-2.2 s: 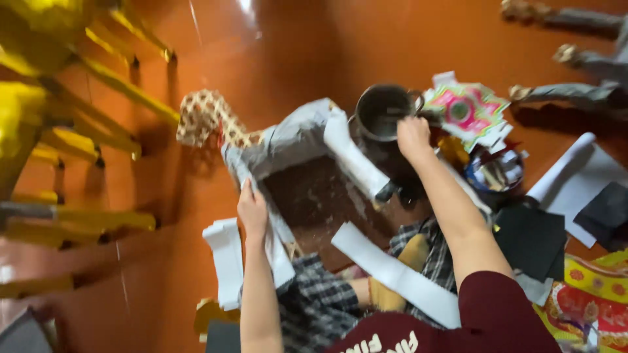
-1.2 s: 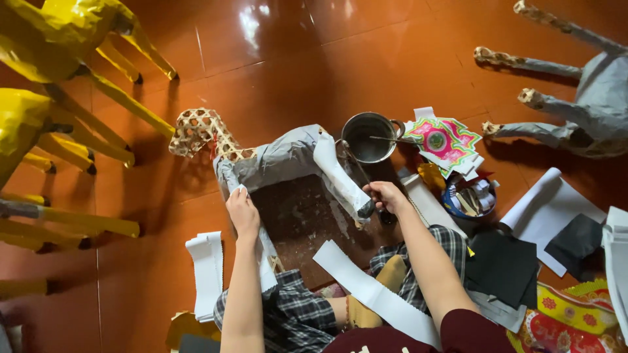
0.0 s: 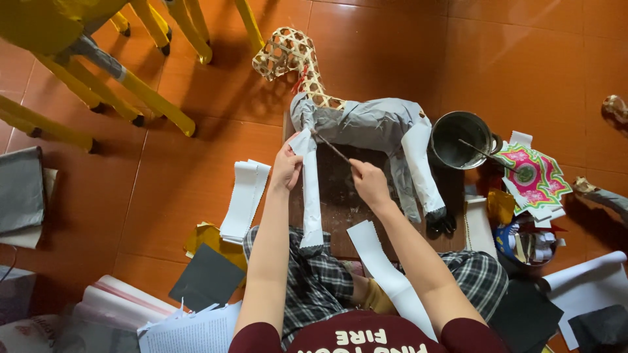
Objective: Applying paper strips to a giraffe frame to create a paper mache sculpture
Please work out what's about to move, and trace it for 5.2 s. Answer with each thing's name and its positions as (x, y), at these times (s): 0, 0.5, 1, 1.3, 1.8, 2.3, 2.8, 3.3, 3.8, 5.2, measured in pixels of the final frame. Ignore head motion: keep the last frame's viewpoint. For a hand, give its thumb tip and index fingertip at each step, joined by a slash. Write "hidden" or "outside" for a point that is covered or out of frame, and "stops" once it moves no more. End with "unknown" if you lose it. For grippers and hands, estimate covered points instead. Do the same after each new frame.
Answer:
bamboo giraffe frame partly covered in grey paper: (353, 125) (349, 122) (353, 119) (351, 114) (353, 117) (360, 115) (357, 109) (380, 77) (336, 16) (285, 112)
thin glue brush: (335, 150) (467, 154) (490, 159) stops
black paper square: (601, 329) (601, 329) (601, 329) (601, 329) (601, 329) (601, 329) (601, 329) (601, 329) (601, 329) (622, 321)
white paper strip with serrated edge: (310, 194) (306, 192) (311, 190) (309, 186) (311, 186) (314, 183) (313, 174) (325, 122) (377, 158) (367, 205)
left hand: (305, 162)/(298, 131) (303, 140)/(297, 121) (286, 127)/(290, 119) (313, 152)/(291, 133) (322, 164)/(303, 149) (324, 160)/(306, 144) (307, 168)/(299, 157) (307, 161)/(313, 167) (282, 217)/(305, 188) (296, 225)/(296, 220)
right hand: (353, 170)/(349, 160) (468, 170)/(474, 165) (315, 137)/(320, 140) (317, 130)/(317, 137) (317, 135)/(312, 144) (312, 131)/(306, 139) (336, 132)/(319, 141) (329, 139)/(326, 128) (397, 200)/(377, 172) (554, 318)/(569, 314)

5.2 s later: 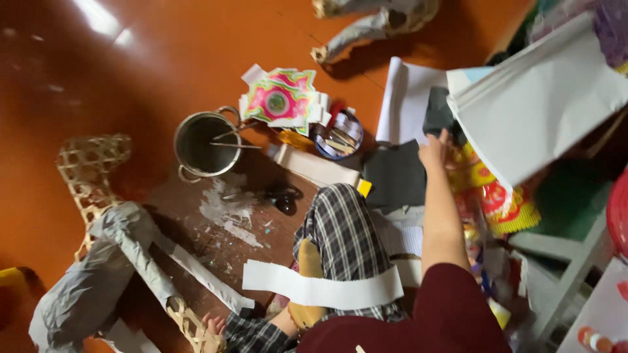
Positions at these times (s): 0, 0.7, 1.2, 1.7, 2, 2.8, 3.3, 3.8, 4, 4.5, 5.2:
bamboo giraffe frame partly covered in grey paper: (88, 279) (106, 267) (106, 267) (106, 267) (106, 267) (103, 255) (114, 258) (115, 255) (112, 254) (117, 253) (107, 250)
black paper square: (441, 113) outside (235, 332) outside outside outside outside outside outside outside outside
left hand: (221, 323)/(222, 314) (295, 301)/(268, 273) (261, 296)/(259, 290) (236, 320)/(247, 306) (223, 324)/(240, 307) (239, 302)/(234, 302) (227, 284)/(228, 285) (230, 273)/(213, 271) (234, 274)/(213, 271) (241, 269)/(217, 266) (234, 269)/(213, 263)
right hand: (423, 145)/(427, 133) (285, 292)/(275, 290) (288, 254)/(285, 253) (273, 282)/(257, 269) (274, 309)/(249, 306) (230, 295)/(234, 292) (235, 291)/(240, 285) (238, 280)/(243, 283) (236, 262)/(244, 273) (249, 295)/(259, 295) (242, 285)/(231, 271)

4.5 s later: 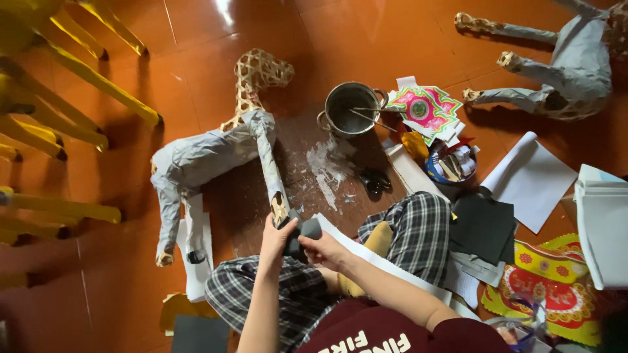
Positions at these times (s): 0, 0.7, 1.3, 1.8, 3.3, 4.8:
black paper square: (302, 236) (290, 233) (291, 242) (291, 246) (295, 252) hidden
white paper strip with serrated edge: (378, 261) (378, 261) (378, 261) (346, 253) (404, 169) (382, 186)
left hand: (300, 219)/(278, 209) (299, 215)/(278, 203) (296, 216)/(284, 210) (293, 219)/(284, 219) (290, 225)/(285, 218) (251, 222)/(267, 217)
right hand: (298, 242)/(304, 247) (296, 232)/(291, 217) (292, 223)/(288, 214) (317, 215)/(318, 212) (347, 110)/(349, 108) (290, 242)/(277, 234)

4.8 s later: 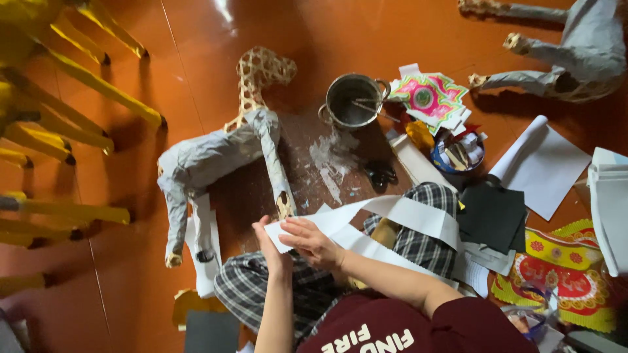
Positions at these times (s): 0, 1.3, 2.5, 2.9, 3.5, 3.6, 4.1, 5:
black paper square: hidden (288, 249) (304, 249) hidden hidden hidden hidden (303, 269)
white paper strip with serrated edge: (378, 206) (359, 209) (387, 226) (378, 235) (277, 151) (315, 141) (326, 161) (250, 223)
left hand: (253, 223)/(269, 216) (272, 235)/(273, 235) (298, 224)/(282, 212) (288, 234)/(277, 222) (294, 180)/(292, 168) (328, 185)/(324, 161) (306, 224)/(288, 220) (248, 210)/(211, 208)
right hand: (292, 244)/(278, 237) (292, 225)/(308, 245) (295, 216)/(293, 220) (281, 226)/(281, 225) (279, 235)/(277, 219) (288, 226)/(290, 223) (304, 221)/(307, 231) (276, 228)/(285, 211)

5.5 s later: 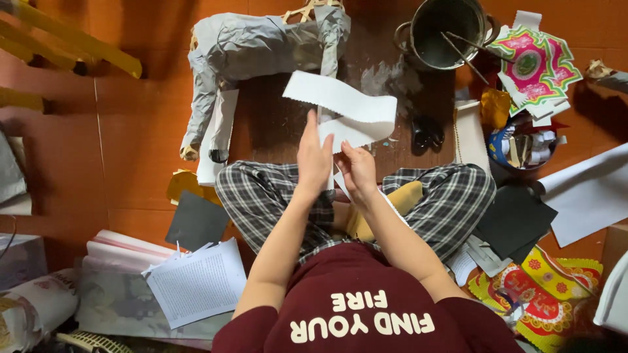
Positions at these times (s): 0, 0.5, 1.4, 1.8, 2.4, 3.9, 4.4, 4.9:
bamboo giraffe frame partly covered in grey paper: (265, 45) (264, 50) (260, 53) (264, 48) (269, 50) (272, 50) (276, 48) (279, 54)
black paper square: hidden hidden hidden (321, 199) (326, 202) (326, 206) (340, 209) (340, 213)
white paper strip with serrated edge: (353, 110) (326, 113) (327, 85) (358, 109) (337, 132) (338, 123) (339, 138) (342, 153)
left hand: (341, 139)/(327, 116) (336, 152)/(317, 130) (347, 96)/(345, 52) (338, 123)/(317, 105) (342, 134)/(323, 114) (354, 106)/(329, 90) (366, 129)/(332, 88) (339, 95)/(326, 59)
right hand: (344, 143)/(348, 154) (332, 139)/(334, 131) (319, 137)/(333, 119) (345, 118)/(351, 131) (329, 119)/(331, 118) (350, 105)/(351, 115) (326, 83)/(326, 84) (392, 73)/(397, 66)

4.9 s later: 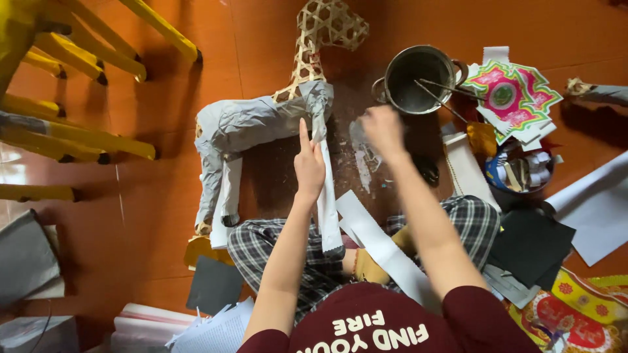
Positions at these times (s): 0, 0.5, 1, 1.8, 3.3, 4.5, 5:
bamboo giraffe frame partly covered in grey paper: (260, 121) (247, 121) (247, 126) (252, 123) (261, 115) (261, 106) (291, 107)
thin glue brush: (441, 102) (406, 96) (388, 126) (320, 157) (446, 96) stops
black paper square: (334, 253) (326, 252) (324, 250) (332, 247) (331, 246) (336, 233) (381, 178)
white paper strip with serrated edge: (328, 196) (319, 204) (317, 203) (320, 190) (323, 183) (328, 164) (359, 136)
left hand: (317, 146)/(300, 119) (324, 146)/(311, 126) (311, 144)/(308, 127) (307, 158)/(298, 130) (333, 171)/(306, 148) (210, 214)/(201, 205) (236, 198)/(243, 194)
right hand: (366, 118)/(370, 112) (418, 131)/(413, 116) (392, 141)/(390, 137) (359, 168)/(342, 160) (325, 124)/(323, 131) (353, 142)/(327, 155) (402, 193)/(385, 183)

